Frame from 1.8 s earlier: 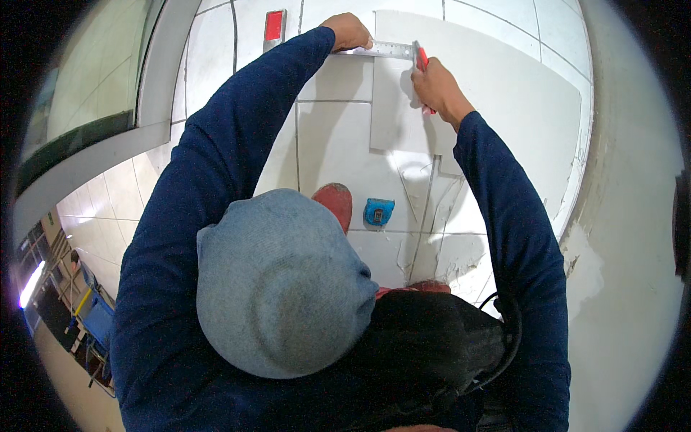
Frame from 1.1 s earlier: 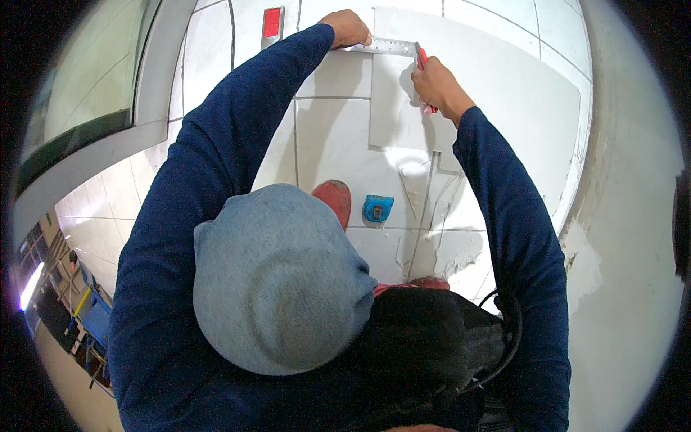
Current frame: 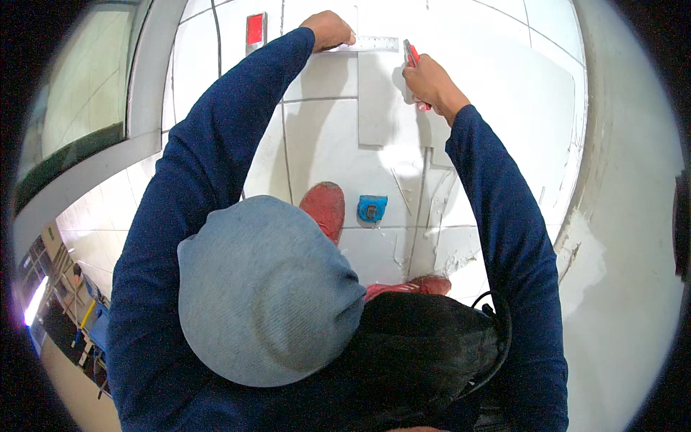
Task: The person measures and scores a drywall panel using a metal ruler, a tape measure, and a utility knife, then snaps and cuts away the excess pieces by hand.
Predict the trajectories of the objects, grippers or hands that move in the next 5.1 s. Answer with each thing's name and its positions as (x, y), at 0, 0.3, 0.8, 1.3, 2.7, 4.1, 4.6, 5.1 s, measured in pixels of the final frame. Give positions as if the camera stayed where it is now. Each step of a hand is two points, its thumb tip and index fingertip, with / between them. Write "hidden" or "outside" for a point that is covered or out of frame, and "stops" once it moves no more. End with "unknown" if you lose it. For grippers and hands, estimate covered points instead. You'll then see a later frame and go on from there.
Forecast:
metal square ruler with red handle: (329, 46) (331, 48) (334, 46) (331, 47) (326, 52) (380, 108) (381, 101) (381, 108)
red utility knife: (415, 64) (411, 63) (413, 63) (411, 58) (498, 137) (401, 178) (397, 179) (393, 175)
left hand: (351, 40)/(342, 38) (353, 39)/(351, 32) (355, 39)/(351, 34) (345, 41)/(342, 41) (347, 36)/(342, 35) (388, 64)/(359, 62) (384, 142)/(374, 129) (372, 84)/(384, 37)
right hand: (405, 72)/(413, 77) (401, 71)/(409, 77) (403, 70)/(408, 76) (403, 66)/(408, 80) (481, 145)/(482, 135) (401, 165)/(388, 161) (394, 169)/(382, 163) (392, 159)/(382, 158)

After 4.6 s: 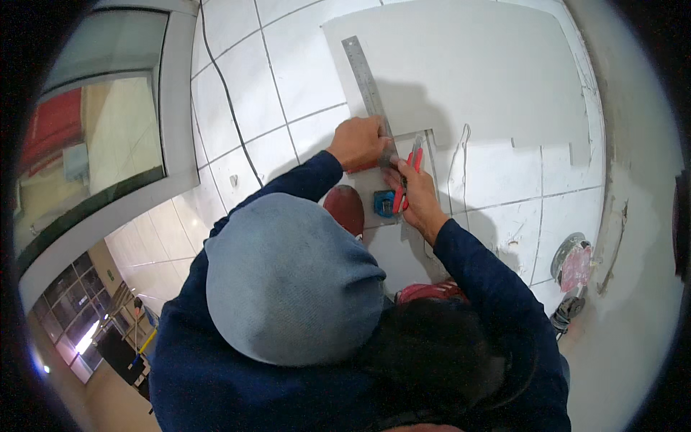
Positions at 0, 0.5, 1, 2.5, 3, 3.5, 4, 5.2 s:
red utility knife: (408, 173) (403, 170) (407, 163) (406, 160) (404, 162) (407, 159) (407, 156) (427, 116)
left hand: (386, 140)/(376, 131) (364, 91)/(358, 46) (366, 92)/(357, 45) (366, 92)/(357, 43) (366, 93)/(358, 44) (366, 94)/(358, 45) (368, 94)/(360, 43) (370, 101)/(361, 45)
right hand: (401, 162)/(392, 161) (397, 154)/(389, 156) (397, 150)/(390, 154) (397, 149)/(389, 153) (394, 151)/(387, 154) (396, 150)/(387, 154) (395, 146)/(390, 152) (419, 120)/(421, 121)

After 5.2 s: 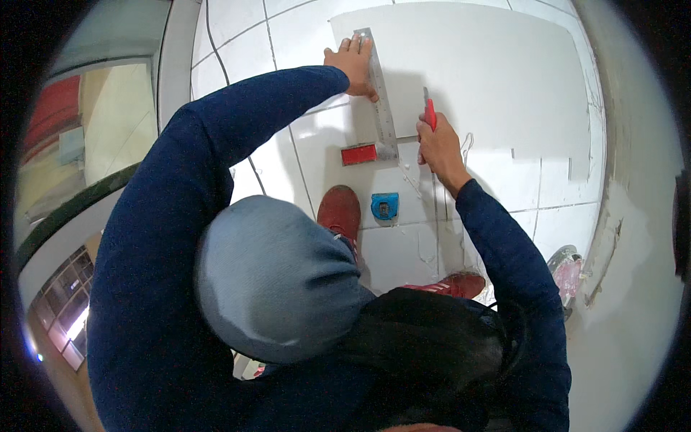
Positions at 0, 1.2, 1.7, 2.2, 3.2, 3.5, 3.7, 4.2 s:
red utility knife: (430, 119) (403, 65) (392, 61) (391, 65) (407, 132) (412, 147) (418, 183) (404, 66)
right hand: (421, 123)/(423, 123) (397, 69)/(408, 65) (387, 67)/(400, 61) (383, 73)/(397, 74) (403, 140)/(414, 131) (408, 159)/(418, 150) (419, 190)/(427, 184) (395, 73)/(407, 68)

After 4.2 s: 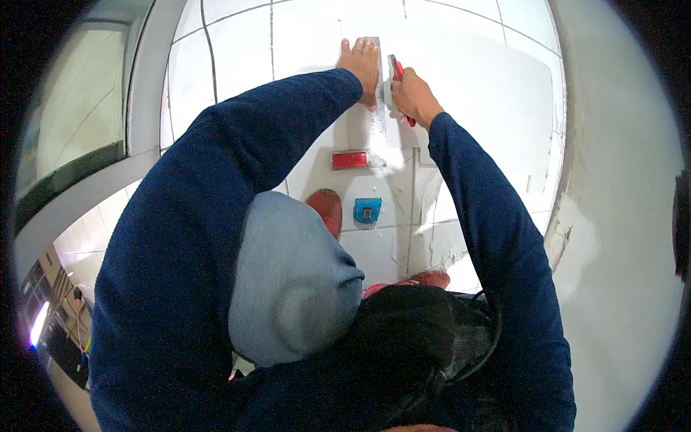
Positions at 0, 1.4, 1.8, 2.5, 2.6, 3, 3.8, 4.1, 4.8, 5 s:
metal square ruler with red handle: (378, 112) (378, 112) (379, 113) (374, 112) (374, 112) (381, 113) (361, 54) (362, 51) (366, 59) (366, 57)
red utility knife: (399, 80) (392, 87) (397, 146) (436, 165) (444, 173) (455, 162) (395, 172) (370, 140) (357, 147) (359, 146)
left hand: (369, 105)/(375, 46) (367, 104)/(372, 46) (370, 106)/(374, 44) (375, 117)/(371, 78) (374, 157)/(369, 124) (350, 157)/(365, 135) (339, 0)/(343, 2) outside (366, 25)/(355, 1) (357, 22)/outside
right hand: (391, 85)/(400, 81) (380, 103)/(397, 104) (390, 153)/(399, 147) (425, 176)/(427, 170) (433, 180)/(434, 175) (447, 168)/(446, 161) (399, 178)/(396, 160) (384, 153)/(376, 126) (371, 159)/(364, 131) (371, 160)/(367, 130)

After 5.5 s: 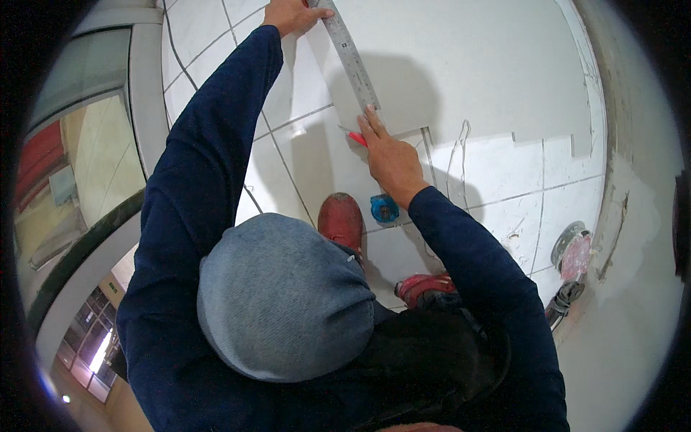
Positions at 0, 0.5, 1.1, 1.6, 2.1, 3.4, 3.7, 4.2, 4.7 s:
red utility knife: (360, 139) (361, 140) (358, 139) (359, 140) (358, 143) (376, 138) (377, 135) (406, 107) (393, 71)
left hand: (330, 10)/outside (325, 8)/outside (336, 12)/outside (344, 40)/outside (359, 72)/(336, 14) unknown
right hand: (380, 152)/(367, 120) (379, 150)/(368, 119) (376, 149)/(363, 120) (377, 150)/(364, 118) (377, 153)/(364, 123) (389, 150)/(379, 125) (388, 148)/(379, 122) (400, 119)/(402, 99) (387, 85)/(391, 68)

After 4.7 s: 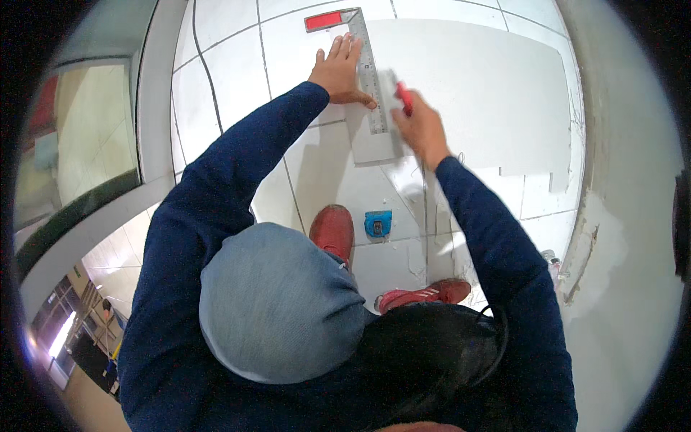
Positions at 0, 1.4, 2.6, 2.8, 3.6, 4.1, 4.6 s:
red utility knife: (405, 98) (415, 118) (384, 39) (383, 39) (391, 69) (403, 66) (383, 41)
right hand: (398, 110)/(403, 95) (407, 125)/(408, 113) (374, 47)/(391, 42) (371, 46)/(387, 45) (386, 93)/(394, 88) (393, 78)/(408, 75) (370, 49)/(386, 59)

